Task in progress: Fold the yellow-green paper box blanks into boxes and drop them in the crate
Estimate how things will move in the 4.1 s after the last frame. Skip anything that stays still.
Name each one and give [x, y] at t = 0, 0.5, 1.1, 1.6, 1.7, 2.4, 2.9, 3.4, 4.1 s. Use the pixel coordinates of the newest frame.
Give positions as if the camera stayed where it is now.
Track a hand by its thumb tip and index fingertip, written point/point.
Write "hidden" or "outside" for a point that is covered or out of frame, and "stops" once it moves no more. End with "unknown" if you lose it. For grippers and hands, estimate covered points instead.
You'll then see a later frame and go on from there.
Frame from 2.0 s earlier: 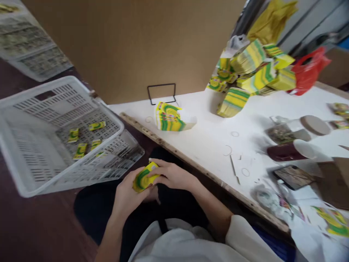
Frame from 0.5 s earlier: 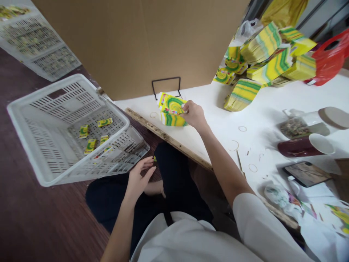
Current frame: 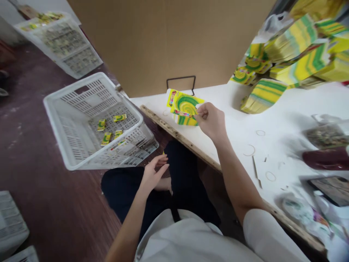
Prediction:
yellow-green paper box: [186, 105] [178, 140] [193, 130] [198, 127] [198, 126] [161, 124] [125, 134] [134, 130] [125, 132]
left hand: [167, 165]/[166, 157] [167, 169]/[166, 162] [165, 161]/[166, 159] [167, 154]/[166, 152] [166, 158]/[165, 157] [166, 171]/[165, 176] [111, 141]/[128, 127] [122, 134]/[136, 128] [125, 139]/[137, 133]
right hand: [196, 118]/[197, 115] [189, 139]/[189, 140] [193, 134]/[196, 135] [191, 131]/[200, 131] [190, 133]/[198, 132] [177, 128]/[181, 126] [153, 141]/[150, 142] [152, 143]/[152, 139] [146, 141]/[141, 134]

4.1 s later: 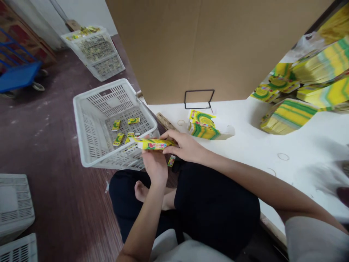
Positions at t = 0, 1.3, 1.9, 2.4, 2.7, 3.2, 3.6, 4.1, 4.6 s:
yellow-green paper box: [154, 144] [191, 141] [189, 144] [128, 125] [140, 134] stops
yellow-green paper box: [202, 119] [202, 119] [202, 119] [202, 119] [202, 119] [196, 119] [176, 139] [181, 142] [184, 144]
left hand: [146, 147]/[155, 141] [195, 153]/[188, 139] [191, 154]/[185, 140] [163, 140]/[137, 125] [179, 148]/[168, 137] [185, 145]/[184, 135] [165, 136]/[181, 131] [182, 141]/[176, 142] [188, 156]/[175, 134]
right hand: [163, 151]/[159, 142] [190, 147]/[181, 133] [195, 150]/[189, 147] [208, 124]/[212, 122] [209, 126]/[213, 123] [203, 132]/[207, 129] [185, 154]/[190, 142] [188, 149]/[190, 150] [191, 147]/[182, 150]

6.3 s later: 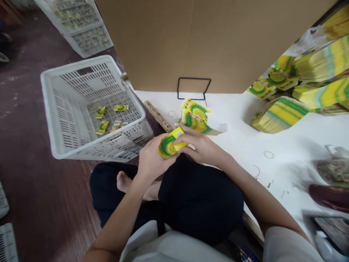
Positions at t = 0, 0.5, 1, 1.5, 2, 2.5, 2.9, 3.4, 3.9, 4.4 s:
yellow-green paper box: [173, 143] [109, 121] [109, 121] [109, 121] [109, 121] [109, 121] [109, 121] [109, 121] [109, 121] hidden
yellow-green paper box: [196, 112] [196, 112] [157, 137] [160, 144] [166, 135] [175, 143] [175, 143] [170, 144] [141, 118] [107, 124]
left hand: [177, 152]/[170, 136] [154, 137]/[129, 120] [149, 135]/[165, 127] [168, 139]/[163, 136] [144, 140]/[149, 126] [182, 152]/[169, 131] [180, 153]/[170, 130] [173, 154]/[167, 136] [157, 133]/[128, 117] [161, 143]/[150, 130]
right hand: [177, 150]/[171, 144] [202, 122]/[206, 119] [177, 152]/[180, 143] [174, 156]/[173, 147] [186, 136]/[181, 138] [182, 137]/[177, 120] [179, 146]/[167, 128] [180, 151]/[172, 145] [192, 127]/[195, 110] [202, 125]/[209, 119]

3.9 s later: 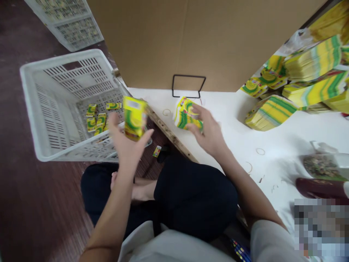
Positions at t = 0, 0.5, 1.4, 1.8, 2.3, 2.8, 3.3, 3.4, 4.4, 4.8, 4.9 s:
yellow-green paper box: [135, 117] [97, 124] hidden hidden hidden hidden hidden hidden hidden hidden hidden
yellow-green paper box: [188, 110] [192, 110] [155, 138] [158, 141] [165, 141] [172, 145] [162, 144] [159, 144] [157, 147] [111, 112] [98, 116]
left hand: [151, 133]/[121, 116] [156, 143]/[144, 130] [159, 142]/[161, 128] [133, 144]/[139, 128] [177, 149]/[159, 127] [178, 154]/[171, 134] [168, 151]/[159, 135] [167, 152]/[159, 135] [166, 154]/[159, 137] [135, 129]/[89, 114] [125, 126]/[73, 111]
right hand: [187, 126]/[189, 109] [197, 124]/[204, 118] [165, 154]/[169, 139] [175, 139]/[168, 138] [173, 137]/[167, 120] [170, 150]/[160, 126] [172, 148]/[161, 138] [172, 149]/[165, 145] [172, 152]/[160, 143] [191, 123]/[194, 115] [198, 121]/[202, 118]

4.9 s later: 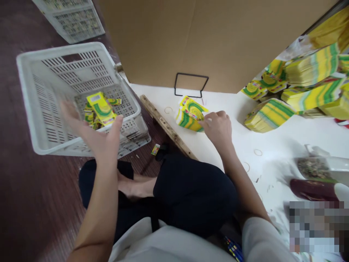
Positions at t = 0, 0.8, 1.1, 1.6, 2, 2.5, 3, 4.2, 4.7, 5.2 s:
yellow-green paper box: [193, 109] [141, 132] [139, 139] [154, 133] [160, 142] [165, 141] [158, 142] hidden hidden hidden
yellow-green paper box: hidden [192, 108] [192, 108] [192, 108] [192, 108] [192, 108] [192, 108] [186, 106] [136, 142] [144, 143]
left hand: [128, 120]/[75, 101] [136, 128]/[153, 110] [121, 133]/[149, 122] [131, 133]/[137, 128] [172, 151]/[157, 130] [173, 149]/[159, 127] [163, 152]/[156, 132] [168, 151]/[160, 128] [130, 138]/[148, 121] [148, 141]/[150, 132]
right hand: [200, 119]/[204, 117] [170, 143]/[167, 138] [160, 163]/[161, 147] [173, 132]/[170, 135] [167, 140]/[166, 113] [167, 144]/[154, 123] [170, 147]/[161, 141] [196, 121]/[200, 116] [158, 165]/[159, 149] [158, 161]/[158, 145]

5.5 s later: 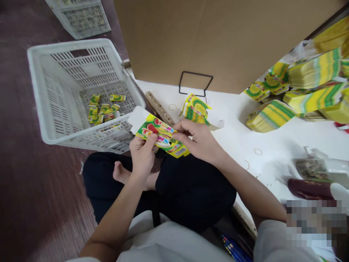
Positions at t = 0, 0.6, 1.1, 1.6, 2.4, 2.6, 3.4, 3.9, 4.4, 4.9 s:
yellow-green paper box: [159, 132] [168, 134] [172, 138] [163, 133] hidden hidden hidden hidden hidden hidden
yellow-green paper box: [197, 106] [197, 106] [197, 106] [197, 106] [198, 108] [198, 106] [151, 130] [159, 127] [171, 132] [169, 134]
left hand: [158, 132]/[155, 132] [175, 144]/[163, 124] [177, 148]/[170, 130] [169, 145]/[159, 127] [138, 122]/[104, 106] [157, 135]/[141, 119] [155, 133]/[165, 122] [152, 138]/[136, 114] [182, 143]/[164, 121] [180, 143]/[166, 127]
right hand: [172, 134]/[172, 136] [172, 129]/[175, 103] [166, 147]/[157, 123] [173, 139]/[162, 131] [202, 119]/[208, 116] [202, 118]/[211, 112] [162, 147]/[162, 132] [177, 127]/[171, 128] [169, 129]/[168, 107] [168, 140]/[153, 121]

